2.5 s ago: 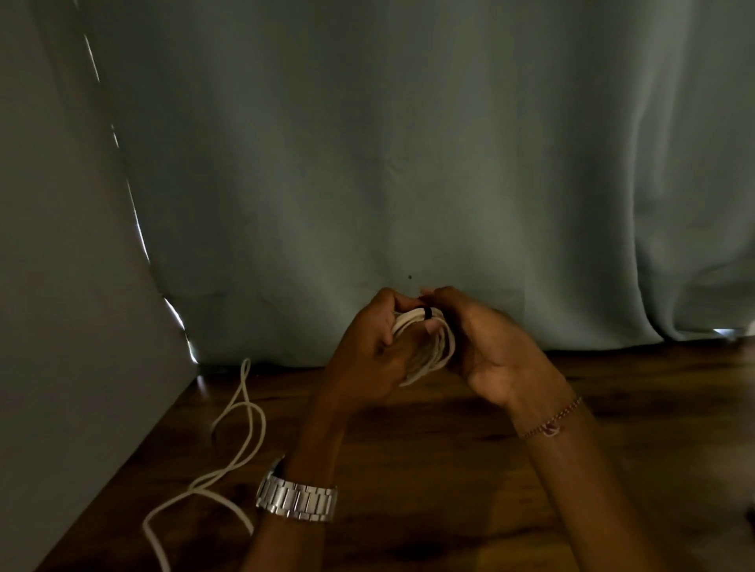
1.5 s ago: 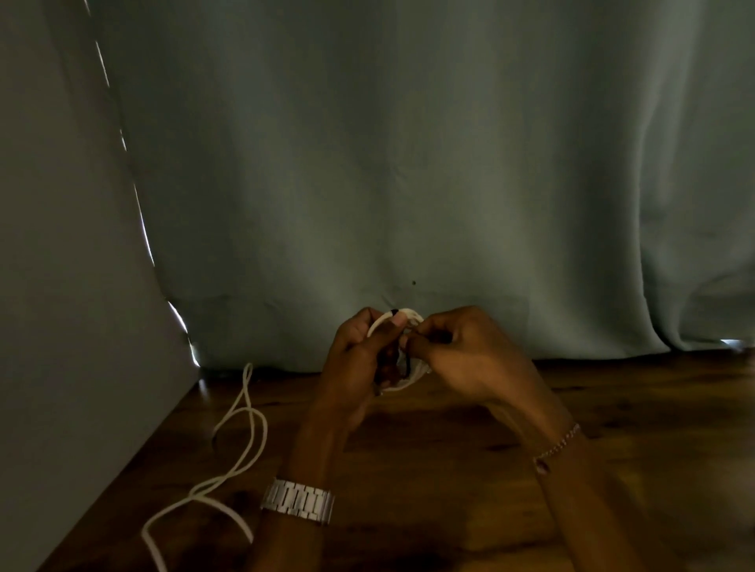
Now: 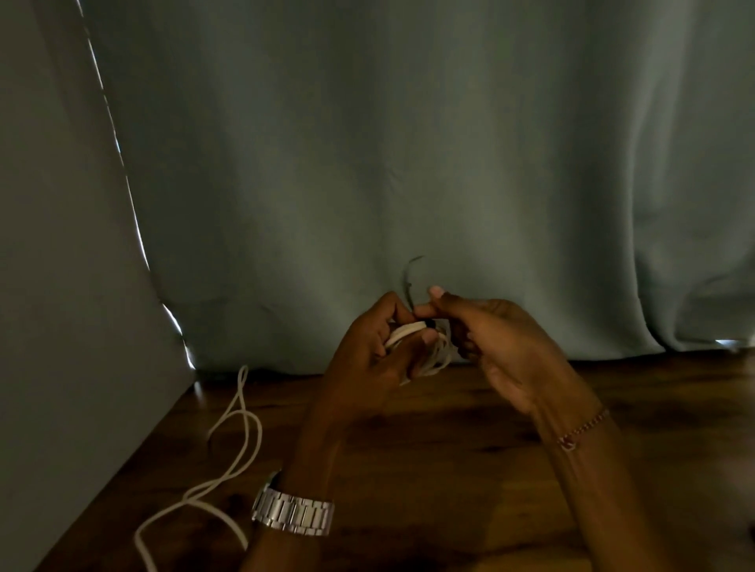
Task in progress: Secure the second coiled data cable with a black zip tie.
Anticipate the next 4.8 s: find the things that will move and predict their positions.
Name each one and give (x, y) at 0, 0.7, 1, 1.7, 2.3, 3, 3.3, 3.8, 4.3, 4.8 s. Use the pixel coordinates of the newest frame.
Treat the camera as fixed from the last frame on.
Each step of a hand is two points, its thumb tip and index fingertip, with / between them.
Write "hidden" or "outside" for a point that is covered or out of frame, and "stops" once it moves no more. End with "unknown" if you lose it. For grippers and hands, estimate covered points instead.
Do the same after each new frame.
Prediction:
coiled white data cable: (419, 348) (425, 346) (429, 349) (400, 341) (399, 338) (411, 345) (408, 345) (402, 340) (405, 334) (414, 347)
black zip tie: (422, 314) (428, 313) (433, 315) (404, 322) (405, 318) (407, 316) (404, 319) (408, 314) (414, 303) (422, 313)
left hand: (432, 329)/(413, 338) (434, 317)/(417, 324) (435, 322)/(423, 316) (393, 300)/(391, 325) (399, 300)/(399, 325) (396, 300)/(396, 329) (386, 299)/(390, 329) (407, 315)/(395, 327) (415, 309)/(400, 319) (419, 320)/(412, 325)
right hand: (434, 290)/(417, 312) (430, 292)/(414, 318) (431, 295)/(417, 331) (412, 324)/(400, 326) (404, 321)/(407, 346) (409, 329)/(402, 350) (409, 335)/(406, 354) (416, 309)/(415, 321) (439, 272)/(409, 283) (441, 301)/(410, 308)

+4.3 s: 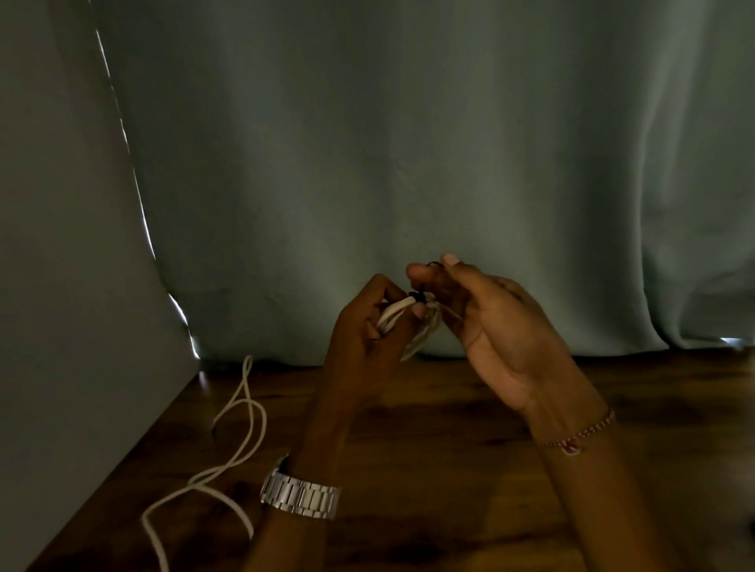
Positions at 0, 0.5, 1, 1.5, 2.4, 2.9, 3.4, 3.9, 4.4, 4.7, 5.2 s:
coiled white data cable: (410, 324) (420, 337) (424, 333) (409, 322) (409, 321) (413, 321) (425, 325) (430, 312) (430, 304) (423, 307) (386, 269)
black zip tie: (420, 294) (428, 304) (433, 301) (419, 298) (419, 293) (429, 293) (443, 303) (445, 299) (445, 299) (433, 308) (410, 300)
left hand: (421, 300)/(406, 310) (425, 311)/(418, 316) (435, 311)/(424, 314) (422, 310)/(410, 306) (427, 302)/(413, 303) (429, 307)/(418, 305) (442, 314)/(437, 312) (437, 306)/(436, 288) (434, 310)/(449, 338) (418, 278)/(441, 321) (402, 302)/(403, 297)
right hand: (445, 263)/(416, 274) (447, 292)/(416, 299) (446, 282)/(424, 287) (445, 277)/(434, 280) (444, 286)/(428, 261) (454, 264)/(444, 262) (446, 265)/(441, 269) (454, 272)/(452, 267) (452, 278)/(449, 271) (431, 295)/(427, 279) (411, 298)/(415, 290)

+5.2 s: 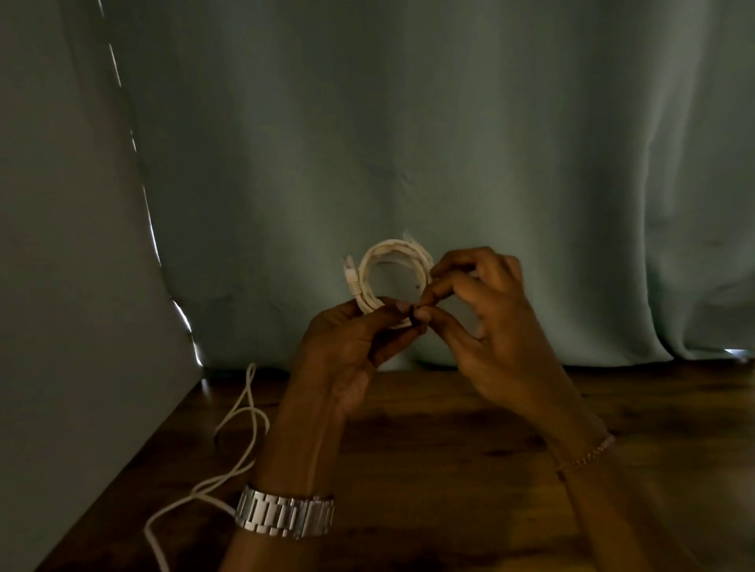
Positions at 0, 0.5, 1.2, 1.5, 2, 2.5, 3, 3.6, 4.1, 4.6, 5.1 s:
coiled white data cable: (393, 280) (387, 269) (391, 267) (387, 265) (384, 268) (389, 264) (408, 273) (437, 277) (409, 271) (402, 263) (407, 259)
black zip tie: (416, 310) (413, 301) (420, 294) (419, 290) (415, 294) (417, 294) (432, 302) (451, 321) (425, 301) (414, 292) (423, 296)
left hand: (408, 312)/(409, 307) (399, 293)/(406, 291) (409, 293)/(421, 290) (409, 292)/(420, 287) (402, 296)/(409, 292) (410, 295)/(414, 297) (425, 297)/(420, 301) (448, 305)/(440, 299) (404, 303)/(413, 296) (395, 300)/(404, 293) (401, 303)/(409, 289)
right hand: (418, 308)/(421, 300) (414, 319)/(416, 321) (435, 313)/(432, 314) (433, 306)/(430, 310) (439, 305)/(435, 300) (428, 309)/(425, 305) (430, 322)/(440, 320) (441, 337)/(458, 344) (430, 311)/(434, 310) (424, 309)/(419, 294) (429, 310)/(469, 270)

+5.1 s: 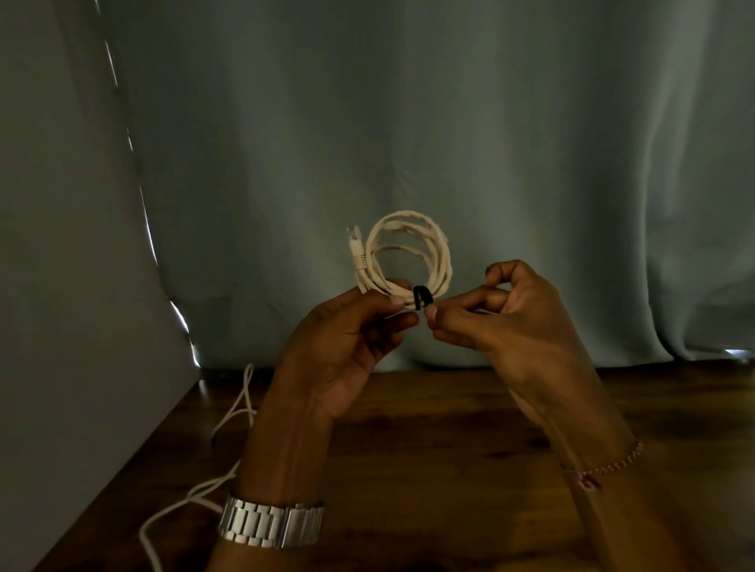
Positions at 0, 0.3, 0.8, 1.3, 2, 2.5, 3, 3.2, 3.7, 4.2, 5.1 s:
coiled white data cable: (406, 259) (419, 260) (423, 262) (411, 260) (412, 266) (412, 276) (407, 311) (419, 342) (401, 355) (396, 333) (423, 331)
black zip tie: (422, 297) (436, 297) (440, 297) (436, 294) (428, 291) (428, 309) (431, 316) (425, 324) (406, 320) (394, 304) (413, 297)
left hand: (400, 304)/(408, 289) (412, 307)/(422, 287) (425, 307)/(427, 286) (417, 305)/(420, 291) (410, 304)/(420, 297) (406, 310)/(419, 304) (430, 312)/(415, 298) (429, 311)/(421, 327) (401, 297)/(404, 330) (387, 279)/(407, 302) (418, 310)/(415, 305)
right hand: (428, 311)/(469, 271) (431, 312)/(478, 271) (433, 310)/(489, 268) (441, 301)/(498, 254) (425, 308)/(419, 258) (421, 328)/(420, 293) (426, 323)/(418, 311) (423, 329)/(416, 319) (402, 332)/(414, 296) (396, 330)/(404, 326) (432, 300)/(436, 320)

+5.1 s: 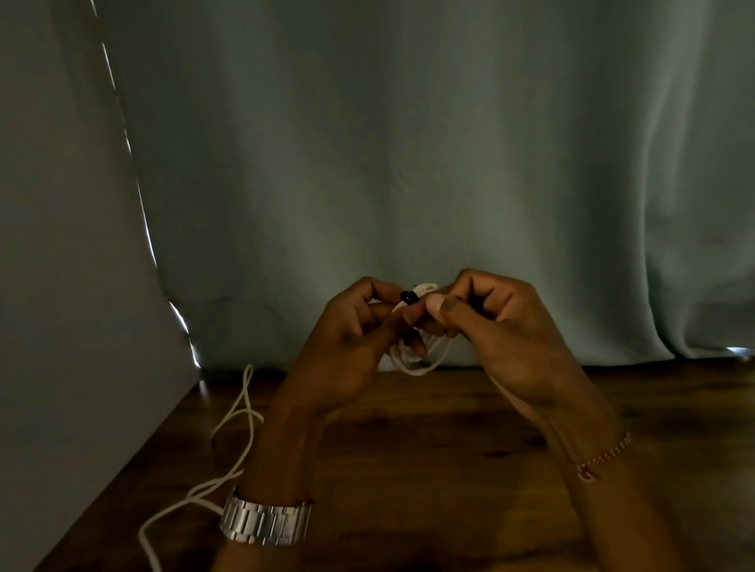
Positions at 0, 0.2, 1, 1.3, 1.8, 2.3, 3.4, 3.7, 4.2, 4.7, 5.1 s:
coiled white data cable: (420, 330) (419, 325) (427, 313) (422, 306) (420, 298) (425, 297) (438, 284) (438, 283) (431, 311) (432, 348) (425, 367)
black zip tie: (409, 297) (405, 291) (409, 287) (399, 280) (405, 278) (409, 277) (418, 278) (414, 279) (413, 281) (420, 312) (418, 321)
left hand: (415, 310)/(412, 305) (409, 300)/(410, 293) (394, 287)/(414, 283) (386, 282)/(405, 277) (394, 282)/(403, 280) (398, 280)/(407, 278) (412, 284)/(414, 282) (408, 285)/(412, 282) (405, 285)/(415, 287) (406, 307)/(417, 308) (405, 311)/(423, 321)
right hand: (429, 300)/(433, 320) (434, 292)/(414, 297) (433, 273)/(443, 260) (425, 288)/(428, 268) (417, 300)/(422, 288) (419, 296)/(427, 295) (427, 291)/(424, 297) (424, 290)/(420, 288) (423, 282)/(424, 254) (428, 305)/(426, 304) (433, 298)/(426, 300)

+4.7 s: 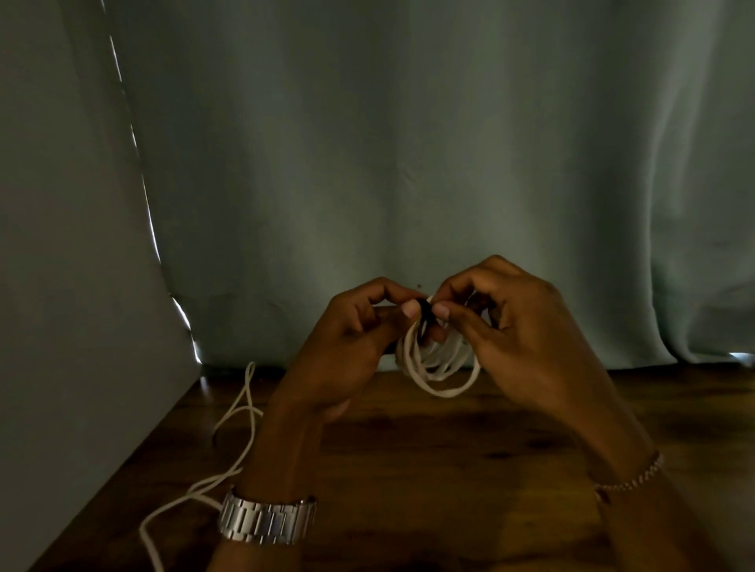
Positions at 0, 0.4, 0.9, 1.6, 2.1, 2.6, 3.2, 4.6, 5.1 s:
coiled white data cable: (438, 348) (430, 367) (435, 384) (415, 359) (416, 350) (424, 358) (420, 349) (420, 347) (426, 350)
black zip tie: (426, 311) (424, 321) (440, 332) (421, 314) (431, 311) (445, 319) (437, 308) stops
left hand: (411, 306)/(423, 308) (411, 310)/(428, 320) (424, 325)/(439, 342) (415, 320)/(422, 313) (423, 316)/(425, 324) (432, 324)/(435, 332) (430, 315)/(436, 323) (426, 319)/(426, 314) (433, 336)/(429, 315)
right hand: (434, 305)/(432, 304) (439, 298)/(432, 300) (468, 302)/(460, 297) (435, 298)/(428, 297) (447, 287)/(442, 292) (455, 296)/(449, 298) (453, 285)/(446, 289) (430, 304)/(414, 328) (441, 301)/(408, 329)

